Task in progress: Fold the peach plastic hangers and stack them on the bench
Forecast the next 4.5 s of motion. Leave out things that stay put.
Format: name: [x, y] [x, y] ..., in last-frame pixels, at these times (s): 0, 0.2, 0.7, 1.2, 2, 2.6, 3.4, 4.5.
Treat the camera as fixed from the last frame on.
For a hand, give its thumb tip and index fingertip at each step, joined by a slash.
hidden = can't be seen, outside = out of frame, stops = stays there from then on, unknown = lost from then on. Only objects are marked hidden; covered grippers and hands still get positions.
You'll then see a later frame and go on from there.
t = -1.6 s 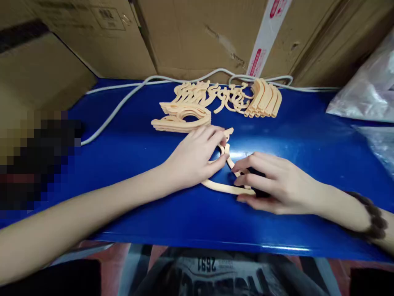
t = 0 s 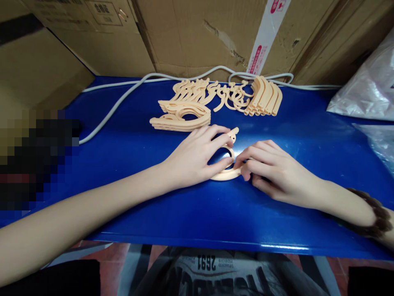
peach plastic folding hanger: [227, 163] [230, 163] [240, 164] [248, 158] [237, 164] [240, 163] [236, 163] [235, 163]
left hand: [230, 158]/[234, 148] [231, 157]/[237, 149] [222, 158]/[240, 148] [226, 162]/[239, 147] [239, 188]/[238, 146] [240, 190]/[239, 141] [231, 177]/[237, 149] [230, 176]/[237, 149]
right hand: [253, 173]/[247, 181] [253, 162]/[252, 173] [259, 149]/[257, 159] [260, 144]/[262, 140] [242, 183]/[238, 154] [243, 186]/[240, 148] [241, 187]/[234, 146] [241, 186]/[235, 147]

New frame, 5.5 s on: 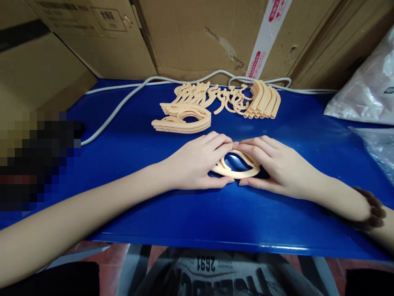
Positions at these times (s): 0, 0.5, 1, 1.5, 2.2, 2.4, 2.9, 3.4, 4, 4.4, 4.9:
peach plastic folding hanger: [234, 164] [234, 164] [234, 164] [234, 164] [234, 165] [234, 164] [236, 161] [236, 159] [232, 156] stops
left hand: [232, 177]/[236, 150] [232, 178]/[237, 149] [232, 178]/[237, 149] [232, 178]/[236, 150] [232, 180]/[236, 149] [233, 181]/[236, 151] [234, 181]/[241, 144] [236, 180]/[241, 143] [226, 110]/[217, 109] [227, 111]/[220, 105] [227, 112]/[220, 108]
right hand: [241, 186]/[233, 150] [240, 186]/[233, 150] [239, 186]/[233, 150] [240, 186]/[233, 149] [239, 186]/[232, 151] [242, 185]/[234, 149] [248, 181]/[238, 144] [248, 179]/[239, 143] stops

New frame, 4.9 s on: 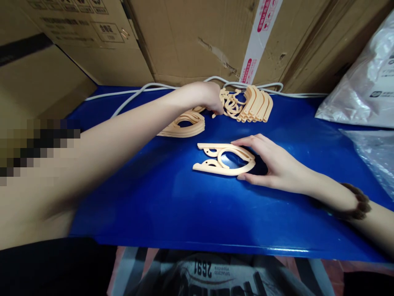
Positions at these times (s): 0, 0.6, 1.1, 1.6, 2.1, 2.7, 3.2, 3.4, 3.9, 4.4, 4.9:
peach plastic folding hanger: [225, 160] [225, 160] [225, 159] [226, 158] [256, 128] [238, 123] [242, 138] [238, 142] [244, 151] [253, 152] [250, 164]
curved peach plastic hanger piece: [217, 107] [229, 78] [225, 80] [207, 99] [204, 101] stops
left hand: [220, 116]/[214, 112] [224, 96]/[211, 100] [214, 100]/[205, 107] [207, 97]/[199, 97] [248, 148]/[212, 166] [258, 129]/[247, 121] [251, 160]/[243, 125] [250, 161]/[235, 121] [231, 149]/[232, 119] [232, 160]/[234, 144] [237, 179]/[229, 169]
right hand: [239, 179]/[232, 147] [240, 180]/[231, 147] [239, 179]/[231, 148] [240, 178]/[233, 146] [255, 148]/[265, 122] [252, 154]/[260, 143] [258, 153]/[256, 119] [249, 163]/[244, 130] [247, 150]/[242, 141] [249, 142]/[245, 143] [246, 151]/[248, 159]

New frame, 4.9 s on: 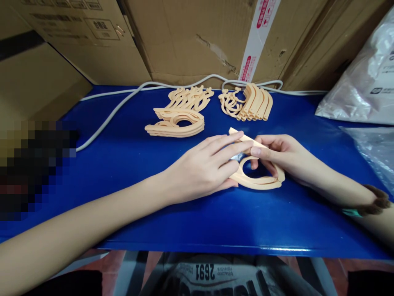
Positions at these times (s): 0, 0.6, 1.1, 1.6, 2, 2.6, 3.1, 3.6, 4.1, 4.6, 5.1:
peach plastic folding hanger: [252, 163] [250, 170] [240, 150] [241, 157] [239, 155] [248, 137] [238, 149] [237, 155] [236, 154] [237, 155] [236, 158]
left hand: [239, 179]/[231, 168] [237, 177]/[243, 146] [233, 168]/[234, 131] [237, 186]/[244, 137] [237, 176]/[243, 134] [229, 149]/[247, 126] [237, 170]/[238, 133] [234, 174]/[238, 135] [234, 175]/[236, 132] [237, 180]/[239, 130] [238, 184]/[239, 134]
right hand: [249, 150]/[250, 158] [247, 153]/[233, 137] [254, 142]/[250, 137] [255, 146]/[247, 133] [255, 144]/[248, 133] [261, 134]/[254, 140] [258, 149]/[260, 149] [248, 157]/[242, 138] [247, 155]/[239, 139] [248, 152]/[239, 141] [247, 156]/[238, 140]

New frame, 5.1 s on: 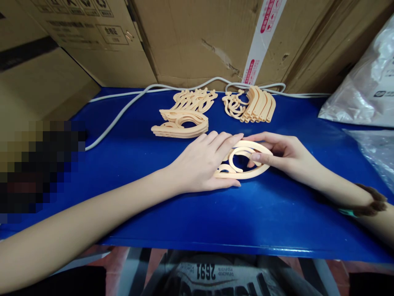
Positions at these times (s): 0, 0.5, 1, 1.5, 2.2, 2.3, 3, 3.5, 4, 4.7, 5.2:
left hand: [240, 185]/[242, 136] [242, 185]/[240, 139] [242, 185]/[239, 141] [242, 185]/[238, 142] [242, 185]/[239, 142] [242, 185]/[238, 142] [242, 185]/[238, 143] [242, 185]/[239, 142] [242, 184]/[241, 140] [235, 171]/[243, 138] [234, 166]/[239, 153]
right hand: [250, 157]/[241, 142] [249, 157]/[241, 146] [249, 156]/[239, 146] [249, 158]/[239, 147] [248, 158]/[239, 147] [248, 158]/[238, 147] [249, 158]/[239, 147] [249, 158]/[239, 147] [249, 158]/[239, 146] [250, 158]/[240, 144] [253, 154]/[243, 134]

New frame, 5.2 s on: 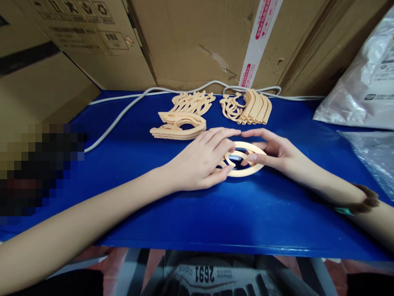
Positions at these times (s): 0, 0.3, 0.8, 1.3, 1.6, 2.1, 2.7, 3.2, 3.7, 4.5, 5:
left hand: [231, 166]/[235, 154] [236, 175]/[237, 151] [238, 179]/[240, 150] [233, 173]/[241, 144] [227, 168]/[241, 144] [229, 169]/[240, 143] [233, 169]/[245, 146] [232, 172]/[246, 151] [233, 174]/[247, 152] [231, 172]/[247, 152] [234, 172]/[243, 147]

